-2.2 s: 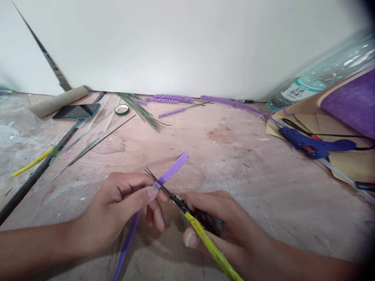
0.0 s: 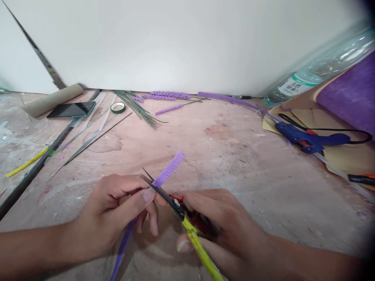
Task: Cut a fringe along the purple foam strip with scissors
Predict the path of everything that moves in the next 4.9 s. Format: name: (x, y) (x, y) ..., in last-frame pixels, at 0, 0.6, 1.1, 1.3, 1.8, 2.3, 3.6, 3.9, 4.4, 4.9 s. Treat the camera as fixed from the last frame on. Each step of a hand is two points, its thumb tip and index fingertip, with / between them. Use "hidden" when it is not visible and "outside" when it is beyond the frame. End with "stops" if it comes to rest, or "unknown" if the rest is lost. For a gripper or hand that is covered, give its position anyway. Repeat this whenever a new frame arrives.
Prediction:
yellow-handled scissors: (185, 221) (185, 220) (185, 219) (185, 217) (183, 218) (184, 217) (181, 209) (181, 211) (182, 214) (183, 215)
left hand: (161, 190)/(160, 226) (160, 190)/(167, 220) (161, 191)/(162, 221) (159, 188)/(165, 213) (159, 189)/(164, 213) (160, 186)/(164, 210) (159, 179)/(158, 205) (157, 182)/(160, 207) (157, 186)/(159, 212) (155, 188)/(162, 208)
right hand: (171, 240)/(194, 236) (168, 245)/(175, 239) (169, 246)/(181, 244) (169, 240)/(185, 239) (165, 236)/(182, 234) (168, 235)/(190, 235) (165, 224)/(190, 220) (164, 223)/(191, 222) (170, 236)/(189, 225) (168, 242)/(173, 232)

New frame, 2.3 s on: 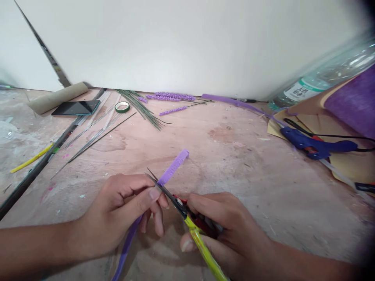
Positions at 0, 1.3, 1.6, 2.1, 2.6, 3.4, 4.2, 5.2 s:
yellow-handled scissors: (188, 219) (186, 211) (186, 213) (187, 217) (189, 218) (185, 218) stops
left hand: (166, 188)/(169, 211) (164, 181)/(162, 207) (162, 183)/(164, 209) (161, 188)/(163, 213) (160, 189)/(166, 210) (162, 185)/(167, 205) (162, 185)/(163, 211) (164, 186)/(164, 212)
right hand: (173, 237)/(194, 238) (169, 226)/(194, 223) (169, 225)/(195, 224) (176, 239)/(193, 228) (174, 245)/(178, 234) (168, 239)/(184, 227) (167, 237)/(177, 236) (165, 237)/(181, 230)

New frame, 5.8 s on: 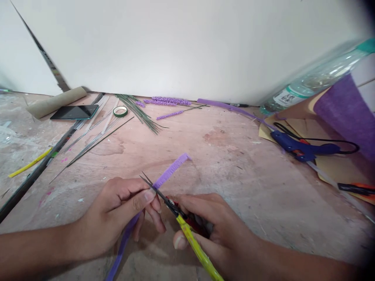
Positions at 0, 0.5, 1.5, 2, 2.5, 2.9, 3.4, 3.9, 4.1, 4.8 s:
left hand: (159, 193)/(162, 219) (155, 185)/(161, 203) (159, 190)/(163, 209) (157, 185)/(159, 206) (157, 188)/(159, 207) (158, 191)/(162, 211) (157, 190)/(162, 210) (154, 193)/(163, 212) stops
right hand: (164, 239)/(170, 237) (163, 233)/(188, 233) (165, 236)/(174, 234) (162, 236)/(187, 233) (164, 235)/(183, 235) (161, 241)/(176, 236) (162, 237)/(174, 235) (174, 244)/(185, 245) (174, 240)/(192, 244) (172, 249)/(181, 252)

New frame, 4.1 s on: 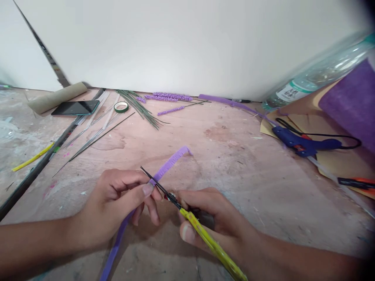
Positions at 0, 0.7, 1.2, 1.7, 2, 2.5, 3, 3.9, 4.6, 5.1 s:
yellow-handled scissors: (183, 211) (183, 213) (183, 220) (183, 212) (184, 215) stops
left hand: (157, 184)/(166, 203) (157, 185)/(165, 204) (156, 188)/(164, 210) (157, 184)/(163, 205) (158, 186)/(164, 205) (157, 183)/(161, 208) (156, 185)/(165, 210) (155, 191)/(160, 217) (156, 191)/(166, 212) (153, 186)/(165, 205)
right hand: (176, 226)/(193, 233) (174, 236)/(182, 240) (168, 238)/(182, 238) (173, 237)/(171, 236) (173, 245)/(171, 237) (167, 240)/(196, 229) (166, 234)/(195, 229) (169, 244)/(183, 239) (171, 238)/(175, 241) (167, 240)/(171, 230)

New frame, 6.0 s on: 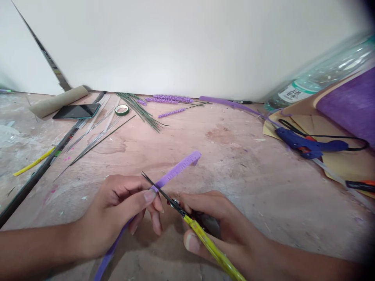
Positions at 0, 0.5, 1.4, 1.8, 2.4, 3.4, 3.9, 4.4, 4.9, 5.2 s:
left hand: (158, 191)/(162, 213) (157, 194)/(156, 221) (157, 188)/(164, 208) (157, 188)/(163, 209) (163, 189)/(167, 209) (161, 186)/(164, 206) (160, 185)/(160, 206) (162, 189)/(163, 210) (159, 189)/(163, 212) (160, 190)/(164, 214)
right hand: (178, 239)/(187, 247) (182, 238)/(185, 247) (165, 238)/(172, 233) (168, 240)/(178, 240) (168, 240)/(171, 235) (169, 231)/(182, 233) (165, 233)/(190, 233) (164, 234)/(192, 235) (168, 237)/(180, 239) (176, 244)/(182, 244)

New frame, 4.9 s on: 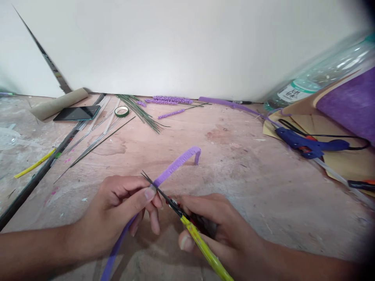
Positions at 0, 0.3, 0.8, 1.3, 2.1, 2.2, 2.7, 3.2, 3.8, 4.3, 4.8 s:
right hand: (168, 239)/(180, 242) (176, 246)/(182, 246) (174, 239)/(172, 240) (169, 240)/(177, 238) (166, 244)/(170, 235) (166, 245)/(171, 235) (180, 252)/(170, 246) (177, 249)/(183, 247) (165, 241)/(187, 239) (168, 241)/(182, 245) (178, 249)/(207, 241)

